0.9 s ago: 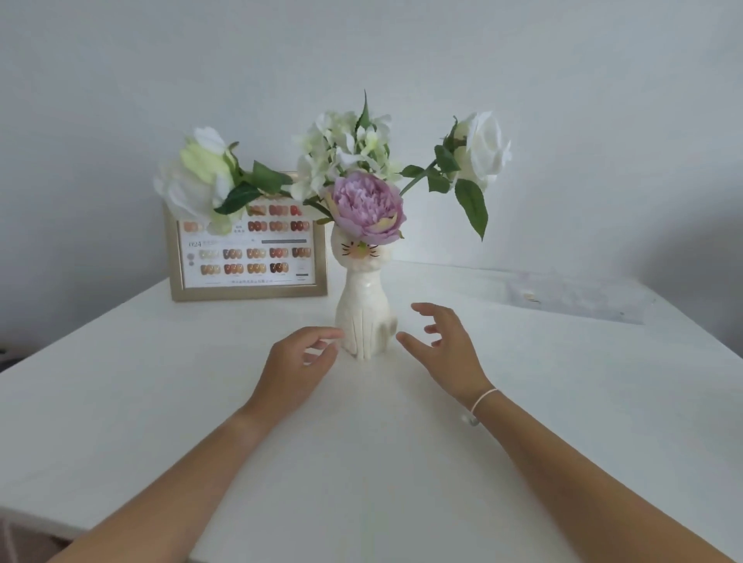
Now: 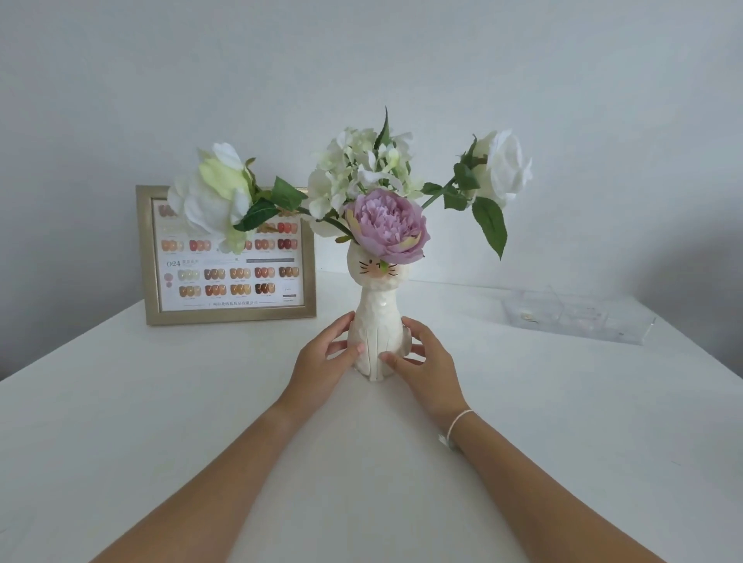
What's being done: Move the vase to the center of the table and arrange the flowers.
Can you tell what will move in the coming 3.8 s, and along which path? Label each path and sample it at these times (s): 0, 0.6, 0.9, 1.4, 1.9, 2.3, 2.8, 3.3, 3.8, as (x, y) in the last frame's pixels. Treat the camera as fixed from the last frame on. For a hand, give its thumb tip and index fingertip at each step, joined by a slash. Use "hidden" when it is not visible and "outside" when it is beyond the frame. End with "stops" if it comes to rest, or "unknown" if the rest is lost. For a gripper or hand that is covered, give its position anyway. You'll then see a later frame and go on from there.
white cat-shaped vase with flowers: (378, 316) (433, 281) (437, 273) (439, 271) stops
white and pale green rose: (216, 195) (322, 178) (331, 179) (338, 179) (336, 180) (339, 180) (337, 177) (378, 177) (393, 177)
white rose with long leaf: (499, 169) (545, 169) (544, 164) (542, 165) (542, 165) (543, 164) (545, 160) (496, 176) (500, 176)
left hand: (363, 342)/(356, 308) (417, 305)/(414, 280) (423, 296)/(421, 273) (424, 294)/(422, 272) (425, 295)/(423, 271) (402, 270)/(394, 247) (335, 184)/(314, 160) (373, 182)/(362, 161) (389, 193)/(380, 166)
right hand: (382, 354)/(397, 320) (432, 312)/(445, 287) (437, 303)/(450, 279) (439, 300)/(452, 278) (439, 301)/(453, 278) (474, 271)/(491, 254) (533, 169)/(569, 149) (498, 181)/(509, 160) (505, 206)/(519, 181)

